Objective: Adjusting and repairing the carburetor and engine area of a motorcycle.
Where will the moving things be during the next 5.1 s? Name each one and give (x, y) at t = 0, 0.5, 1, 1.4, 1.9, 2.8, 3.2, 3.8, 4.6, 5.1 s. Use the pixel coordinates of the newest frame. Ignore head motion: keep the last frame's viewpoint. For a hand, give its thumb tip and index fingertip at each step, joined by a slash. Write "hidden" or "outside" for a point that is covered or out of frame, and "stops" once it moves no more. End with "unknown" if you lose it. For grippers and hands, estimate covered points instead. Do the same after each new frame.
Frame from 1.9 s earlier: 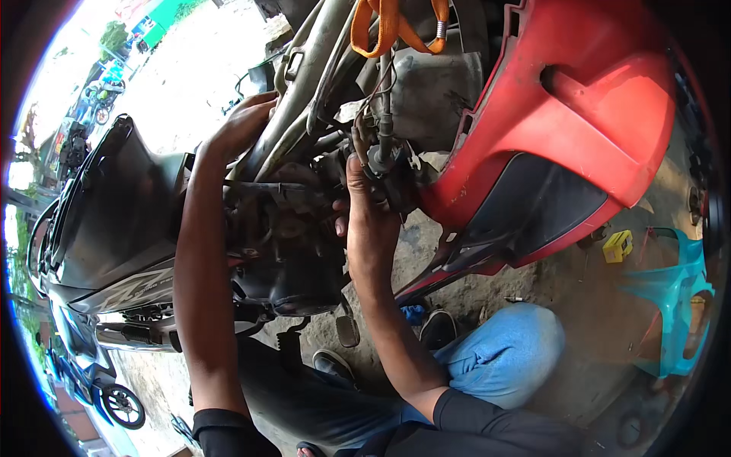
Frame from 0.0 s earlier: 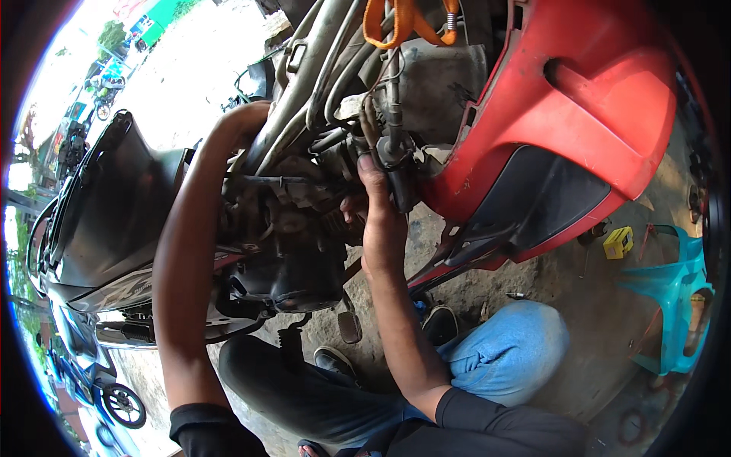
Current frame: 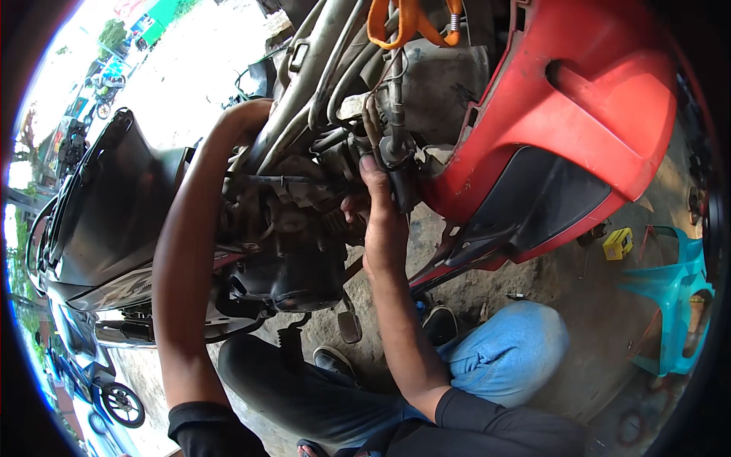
left hand: (291, 113)/(298, 124) (275, 102)/(277, 98) (276, 94)/(283, 94) (289, 108)/(294, 119) (282, 93)/(283, 92) (295, 114)/(300, 122) (301, 101)/(308, 98) (282, 87)/(291, 92) (288, 96)/(298, 95) (286, 85)/(298, 93)
right hand: (370, 163)/(362, 162) (374, 162)/(361, 165) (373, 163)/(363, 163) (377, 164)/(368, 160) (376, 164)/(364, 162) (382, 164)/(374, 156) (392, 162)/(378, 158) (372, 167)/(369, 163) (378, 165)/(367, 164) (378, 163)/(374, 155)

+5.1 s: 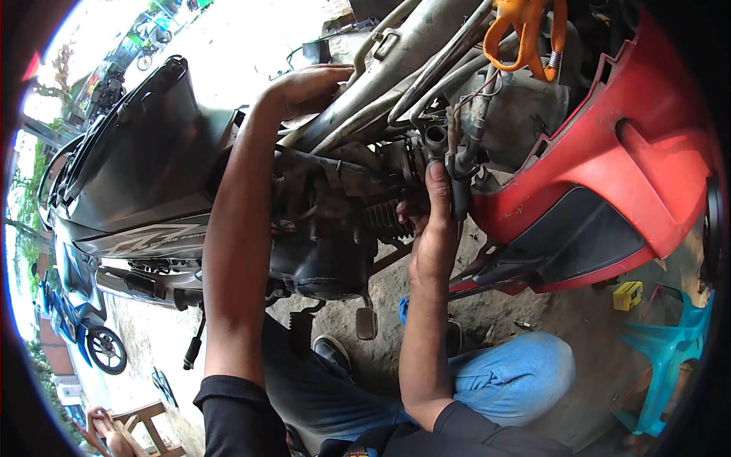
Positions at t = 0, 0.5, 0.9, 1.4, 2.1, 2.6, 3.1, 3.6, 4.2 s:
left hand: (350, 70)/(358, 81) (346, 84)/(350, 99) (347, 103)/(350, 108) (350, 77)/(350, 75) (340, 78)/(344, 92) (353, 96)/(356, 107) (341, 77)/(345, 77) (343, 67)/(333, 66) (350, 70)/(341, 64)

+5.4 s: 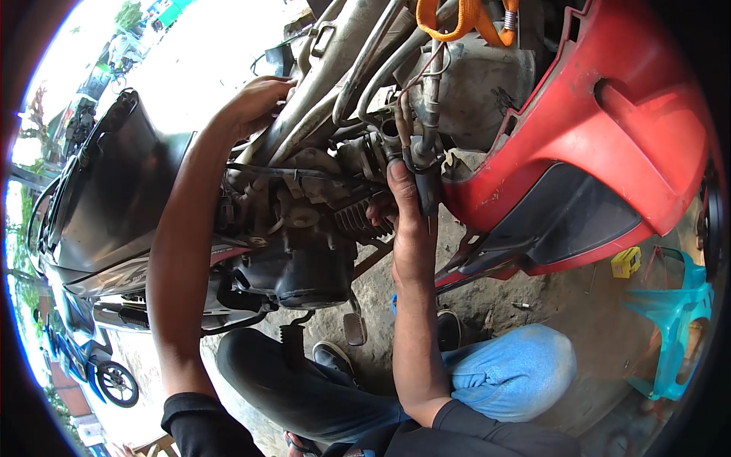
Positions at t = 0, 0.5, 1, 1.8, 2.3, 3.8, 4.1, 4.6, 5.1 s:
left hand: (295, 86)/(301, 94) (297, 75)/(298, 78) (297, 76)/(297, 97) (301, 67)/(303, 82) (301, 66)/(299, 68) (300, 77)/(311, 87) (301, 87)/(313, 97) (299, 83)/(308, 96) (292, 80)/(298, 89)

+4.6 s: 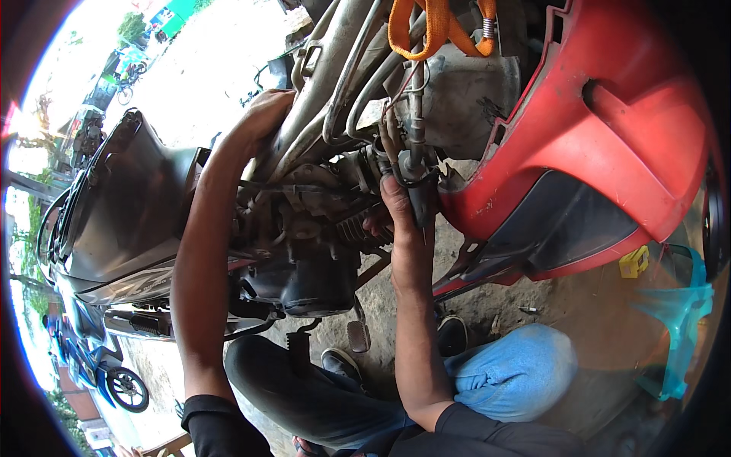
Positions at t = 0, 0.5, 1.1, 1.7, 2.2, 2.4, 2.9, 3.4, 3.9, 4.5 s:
left hand: (298, 97)/(308, 109) (292, 94)/(298, 102) (302, 98)/(309, 105) (294, 93)/(300, 98) (298, 97)/(306, 101) (302, 102)/(311, 108) (300, 97)/(309, 106) (295, 92)/(291, 100) (296, 95)/(296, 102) (291, 94)/(290, 103)

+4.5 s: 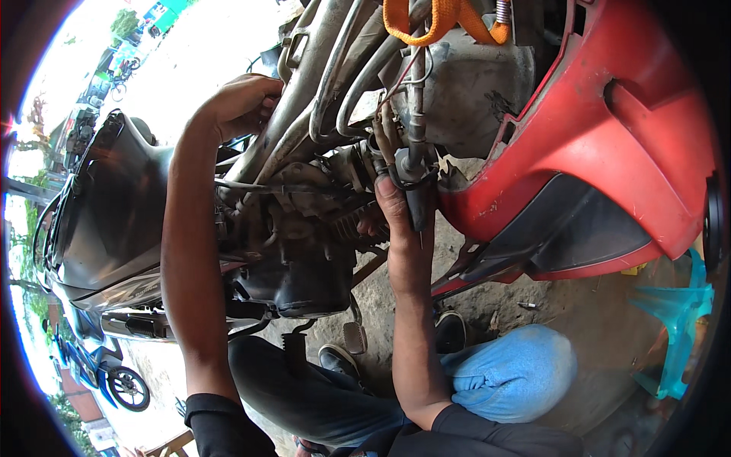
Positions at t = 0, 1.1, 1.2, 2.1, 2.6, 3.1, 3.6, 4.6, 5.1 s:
left hand: (280, 86)/(278, 96) (293, 94)/(298, 100) (301, 93)/(308, 99) (286, 81)/(283, 93) (292, 93)/(298, 99) (289, 91)/(285, 100) (284, 91)/(273, 100) (288, 95)/(284, 103) (289, 91)/(286, 99)

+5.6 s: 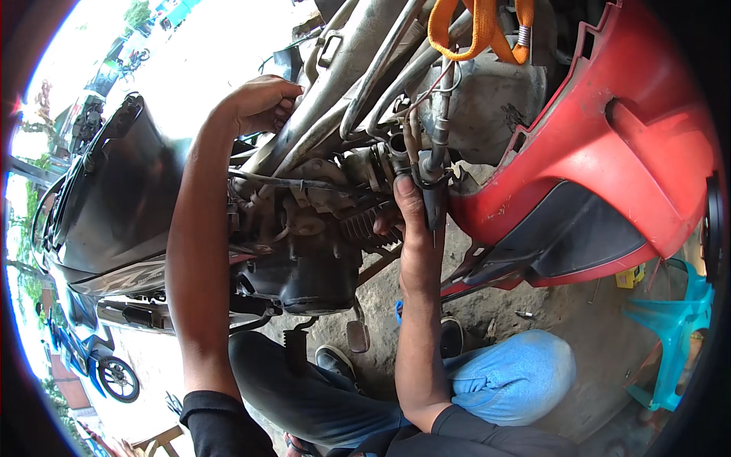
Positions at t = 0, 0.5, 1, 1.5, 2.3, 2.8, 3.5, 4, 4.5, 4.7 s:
left hand: (301, 91)/(290, 99) (307, 81)/(300, 89) (320, 93)/(324, 103) (308, 89)/(311, 94) (311, 96)/(314, 104) (308, 87)/(312, 92) (311, 94)/(316, 97) (310, 99)/(317, 104) (307, 94)/(317, 95) (303, 92)/(313, 94)

